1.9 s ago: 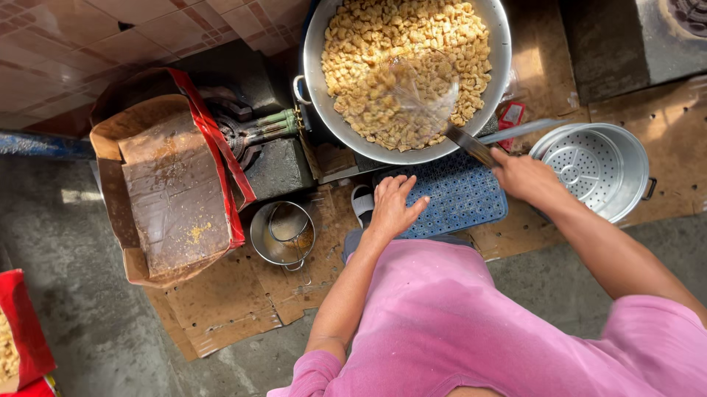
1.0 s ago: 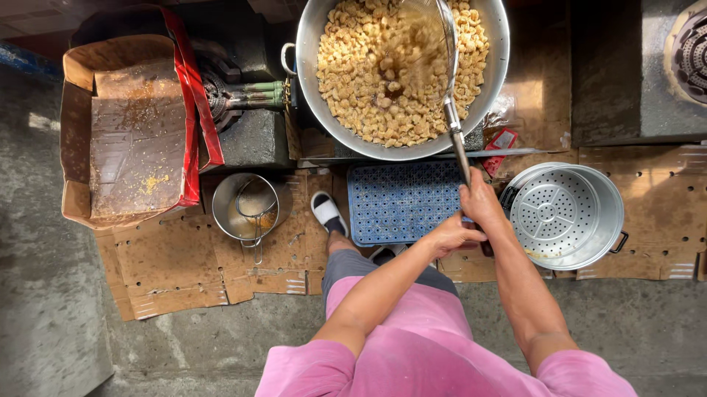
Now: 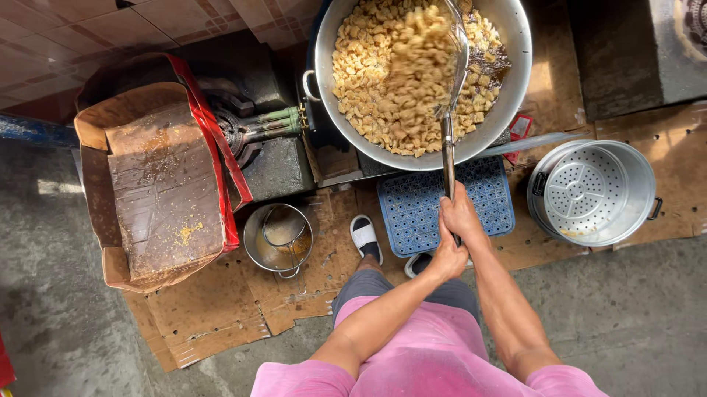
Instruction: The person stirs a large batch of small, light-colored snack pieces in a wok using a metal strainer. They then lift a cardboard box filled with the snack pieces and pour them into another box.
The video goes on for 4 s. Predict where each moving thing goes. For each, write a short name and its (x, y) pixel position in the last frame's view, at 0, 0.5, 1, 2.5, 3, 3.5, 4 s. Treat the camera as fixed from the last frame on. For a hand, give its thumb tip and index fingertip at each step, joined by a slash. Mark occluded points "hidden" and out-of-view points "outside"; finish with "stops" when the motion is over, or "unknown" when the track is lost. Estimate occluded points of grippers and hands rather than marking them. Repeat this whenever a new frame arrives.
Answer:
long-handled wire skimmer strainer: (447, 116) (427, 117) (501, 59) (435, 104) (477, 100) (448, 120) (407, 105)
left hand: (472, 239)/(438, 205) (472, 230)/(436, 206) (583, 174)/(545, 154) (507, 186)/(464, 178) (503, 218)/(479, 197) (417, 234)/(412, 200) (386, 225)/(375, 188)
right hand: (444, 196)/(454, 179) (435, 190)/(439, 192) (527, 136)/(536, 128) (456, 160)/(463, 162) (475, 180)/(485, 176) (418, 189)/(426, 188) (383, 176)/(386, 180)

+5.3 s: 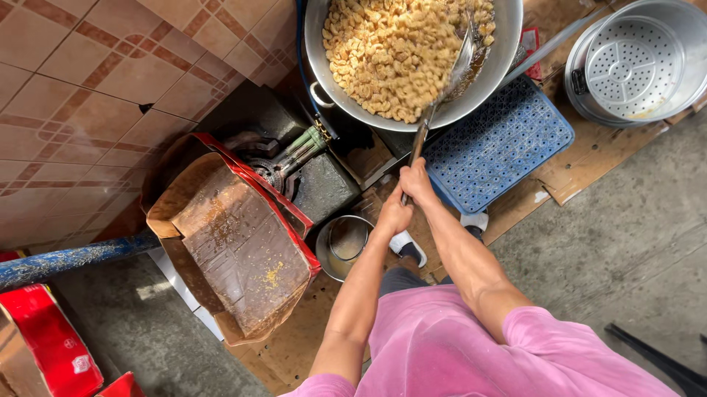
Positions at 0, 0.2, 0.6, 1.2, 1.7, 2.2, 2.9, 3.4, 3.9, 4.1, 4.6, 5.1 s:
long-handled wire skimmer strainer: (433, 106) (414, 94) (386, 97) (429, 86) (453, 103) (409, 94) (384, 116) (363, 105) (372, 118) (394, 126) stops
left hand: (409, 207)/(402, 180) (405, 203)/(395, 173) (400, 215)/(382, 185) (442, 210)/(435, 188) (431, 213)/(428, 193) (405, 216)/(396, 183) (429, 213)/(403, 193) (405, 205)/(388, 188) (396, 189)/(382, 173) (391, 186)/(378, 170) (405, 184)/(390, 171) (416, 176)/(403, 162)
right hand: (407, 168)/(416, 167) (396, 162)/(406, 160) (382, 170)/(388, 172) (422, 172)/(433, 169) (425, 174)/(438, 170) (396, 168)/(408, 165) (397, 177)/(407, 176) (414, 169)/(417, 149) (426, 159)/(426, 139) (447, 162)/(443, 144) (452, 146)/(444, 130) (471, 140)/(463, 124)

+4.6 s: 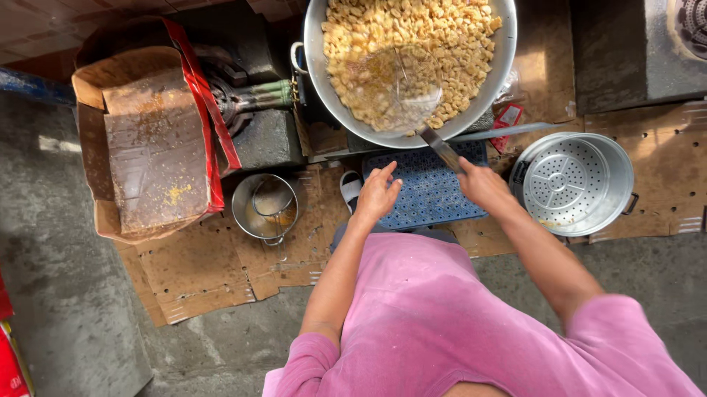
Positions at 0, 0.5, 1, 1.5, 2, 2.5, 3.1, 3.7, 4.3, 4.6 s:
long-handled wire skimmer strainer: (419, 121) (423, 118) (465, 94) (465, 63) (422, 75) (410, 93) (411, 104) (445, 108) (456, 76) (424, 74)
left hand: (400, 183)/(394, 163) (414, 181)/(410, 162) (415, 176)/(415, 154) (385, 150)/(387, 129) (366, 143)/(367, 121) (371, 155)/(368, 135) (382, 179)/(377, 158) (387, 188)/(384, 167) (372, 167)/(373, 146) (374, 157)/(374, 136)
right hand: (460, 172)/(462, 154) (479, 177)/(481, 159) (482, 152)/(491, 141) (461, 122)/(471, 114) (447, 127)/(453, 114) (444, 147)/(448, 133) (456, 157)/(457, 139) (475, 170)/(486, 153) (464, 140)/(470, 130) (446, 140)/(456, 129)

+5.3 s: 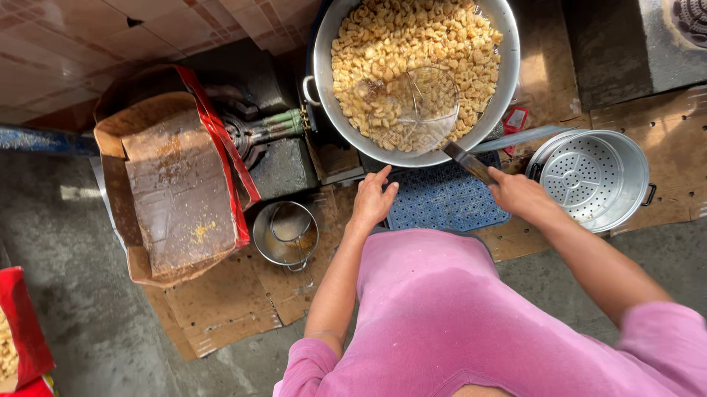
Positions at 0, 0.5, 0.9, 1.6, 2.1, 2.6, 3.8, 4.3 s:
long-handled wire skimmer strainer: (441, 138) (443, 123) (418, 121) (485, 58) (426, 106) (416, 115) (417, 63) (435, 104)
left hand: (394, 188)/(387, 169) (411, 200)/(401, 183) (420, 202)/(410, 185) (420, 206)/(411, 189) (444, 209)/(428, 192) (409, 212)/(395, 197) (406, 203)/(392, 186) (424, 208)/(410, 189)
right hand: (486, 182)/(485, 163) (497, 160)/(499, 145) (442, 168)/(446, 169) (507, 122)/(516, 110) (448, 164)/(450, 161) (451, 171)/(453, 175) (485, 83)/(486, 78) (493, 153)/(491, 144)

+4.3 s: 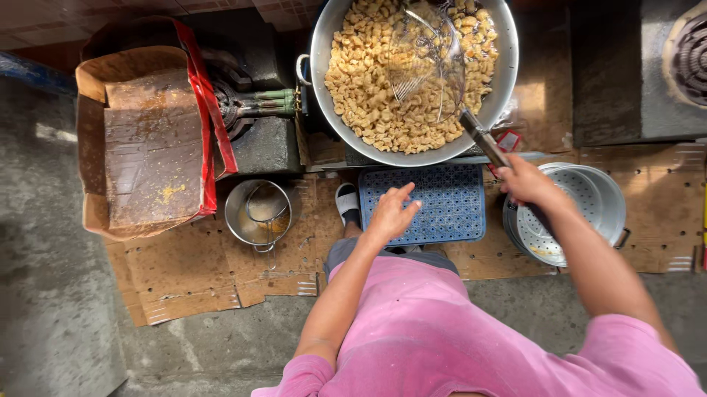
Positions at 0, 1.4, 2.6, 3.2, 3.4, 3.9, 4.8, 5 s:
long-handled wire skimmer strainer: (458, 107) (465, 119) (459, 134) (443, 145) (431, 123) (414, 135) (507, 84) (476, 95)
left hand: (420, 205)/(412, 184) (414, 225)/(416, 187) (414, 236)/(418, 222) (366, 220)/(379, 190) (359, 224)/(369, 189) (379, 239)/(376, 203) (404, 210)/(401, 184) (396, 205)/(390, 183)
right hand: (501, 170)/(502, 161) (425, 179)/(437, 179) (420, 196)/(435, 191) (386, 185)/(397, 183) (380, 177)/(395, 171) (379, 193)/(385, 192) (505, 148)/(521, 137) (481, 149)/(490, 143)

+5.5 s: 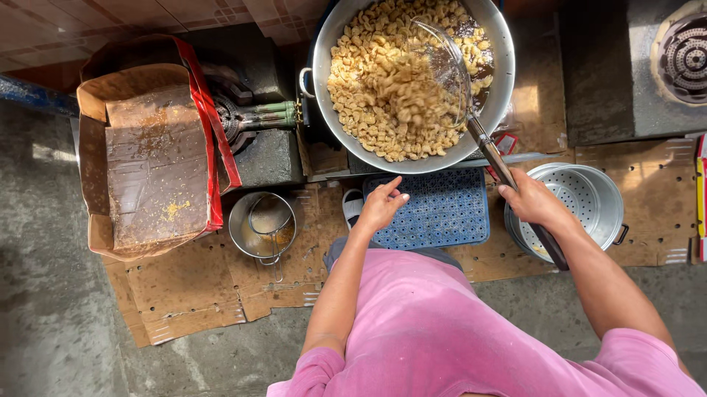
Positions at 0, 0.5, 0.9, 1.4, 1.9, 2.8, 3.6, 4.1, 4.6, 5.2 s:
long-handled wire skimmer strainer: (470, 114) (448, 111) (478, 54) (441, 59) (452, 111) (490, 119) (446, 129) (424, 131) (456, 128) (454, 173)
left hand: (407, 198)/(399, 177) (381, 206)/(373, 186) (383, 210)/(378, 190) (372, 225)/(362, 206) (389, 221)/(380, 201) (483, 254)/(477, 218) (400, 242)/(401, 203) (393, 237)/(389, 201) (421, 251)/(423, 225) (381, 247)/(392, 219)
right hand: (498, 184)/(503, 168) (473, 162)/(480, 166) (537, 110)/(545, 103) (492, 91)/(492, 82) (518, 167)/(518, 153) (478, 194)/(492, 179) (407, 191)/(422, 187) (395, 188)/(402, 190) (418, 199)/(432, 195) (395, 212)/(407, 209)

